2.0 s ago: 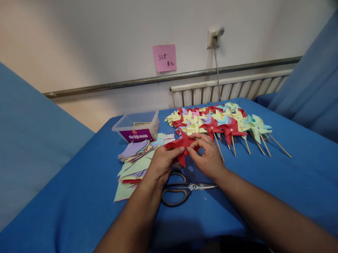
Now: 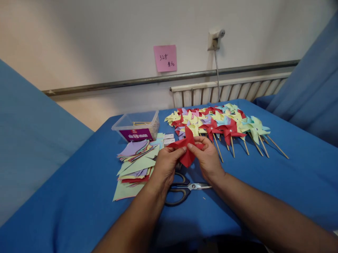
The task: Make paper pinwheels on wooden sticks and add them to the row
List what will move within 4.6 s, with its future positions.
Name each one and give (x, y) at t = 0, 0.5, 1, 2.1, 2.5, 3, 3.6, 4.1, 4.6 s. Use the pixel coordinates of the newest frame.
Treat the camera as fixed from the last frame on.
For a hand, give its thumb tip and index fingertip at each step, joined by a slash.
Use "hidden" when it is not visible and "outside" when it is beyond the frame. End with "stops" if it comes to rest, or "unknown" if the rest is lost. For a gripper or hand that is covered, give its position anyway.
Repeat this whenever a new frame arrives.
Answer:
red paper pinwheel: (186, 146) (177, 143) (179, 144) (183, 145) (184, 147) (186, 146) (180, 145) (162, 136) (164, 137)
small white pin box: hidden (175, 165) (175, 165) (175, 165) (175, 165) (175, 165) (175, 165) (174, 161) (171, 160)
left hand: (190, 148)/(188, 145) (178, 143)/(176, 141) (181, 145)/(179, 145) (187, 148)/(185, 145) (187, 150)/(187, 148) (190, 151)/(185, 148) (182, 148)/(180, 146) (166, 138)/(162, 139) (168, 139)/(164, 137)
right hand: (188, 144)/(194, 139) (189, 156)/(182, 148) (186, 152)/(186, 153) (188, 148)/(190, 152) (187, 147)/(191, 140) (187, 146)/(192, 140) (188, 146)/(190, 142) (177, 170)/(177, 166) (178, 166)/(175, 164)

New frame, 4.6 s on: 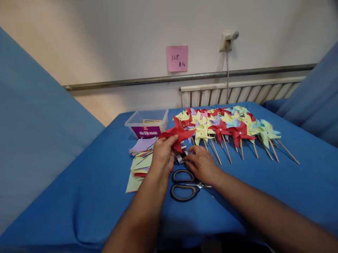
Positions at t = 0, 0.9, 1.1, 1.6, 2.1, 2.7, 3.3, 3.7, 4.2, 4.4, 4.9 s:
small white pin box: (182, 156) (187, 161) (188, 160) (188, 159) (183, 157) (187, 154) (192, 151) (184, 157) (183, 159) (183, 159) (185, 157)
right hand: (188, 162)/(184, 161) (191, 161)/(190, 161) (193, 161)/(191, 160) (193, 161)/(190, 160) (184, 158)/(190, 163) (193, 153)/(193, 154) (194, 147)/(192, 155) (190, 167)/(189, 168) (190, 171)/(183, 171) (189, 170)/(186, 172) (189, 164)/(187, 166)

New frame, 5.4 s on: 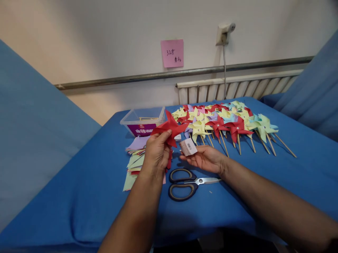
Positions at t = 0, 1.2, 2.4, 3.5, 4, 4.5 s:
small white pin box: (188, 147) (178, 158) stops
right hand: (189, 149)/(182, 148) (185, 165)/(177, 155) (181, 162)/(176, 160) (183, 162)/(182, 155) (182, 150)/(179, 150) (192, 158)/(191, 161)

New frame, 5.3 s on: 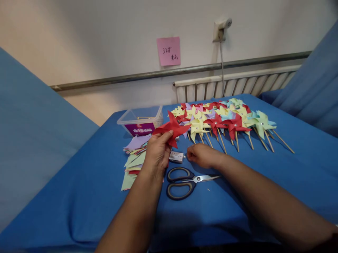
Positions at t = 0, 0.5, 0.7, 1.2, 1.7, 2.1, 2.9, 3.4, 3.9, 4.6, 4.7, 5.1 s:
right hand: (190, 158)/(190, 160) (186, 156)/(185, 158) (188, 154)/(185, 155) (185, 157)/(186, 160) (188, 158)/(188, 160) (189, 161)/(187, 164) (188, 159)/(187, 160) (192, 157)/(192, 158) (190, 158)/(188, 158) (188, 159)/(187, 162) (189, 158)/(188, 161) (187, 163)/(187, 164)

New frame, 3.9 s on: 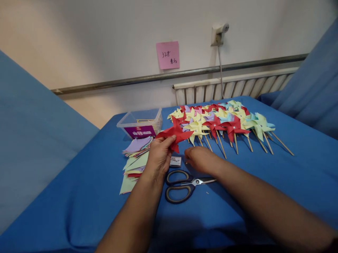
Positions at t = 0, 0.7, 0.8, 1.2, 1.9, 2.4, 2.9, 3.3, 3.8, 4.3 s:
right hand: (189, 161)/(187, 160) (187, 162)/(186, 165) (188, 160)/(187, 163) (186, 166)/(186, 167) (188, 162)/(187, 165) (187, 164)/(186, 166) (191, 160)/(190, 160) (188, 158)/(187, 159) (190, 160)/(188, 162) (189, 159)/(189, 160)

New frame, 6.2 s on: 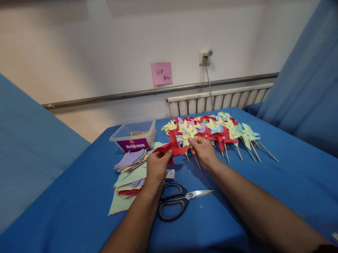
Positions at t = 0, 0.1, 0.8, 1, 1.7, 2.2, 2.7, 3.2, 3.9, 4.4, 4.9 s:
small metal pin: (189, 142) (189, 142) (178, 152) (179, 153) (178, 153) (177, 155) hidden hidden hidden hidden hidden
left hand: (174, 150)/(172, 150) (175, 151)/(173, 151) (178, 153)/(178, 154) (178, 153)/(177, 152) (178, 152)/(177, 152) (178, 153)/(177, 153) (170, 149)/(168, 150) stops
right hand: (187, 138)/(191, 146) (186, 139)/(190, 144) (180, 153)/(179, 154) (181, 152)/(180, 153) (181, 153)/(180, 154) (181, 154)/(181, 157) (182, 175)/(182, 177) (183, 173)/(181, 174) (183, 173)/(181, 173) (186, 172)/(184, 174) (185, 174)/(182, 176)

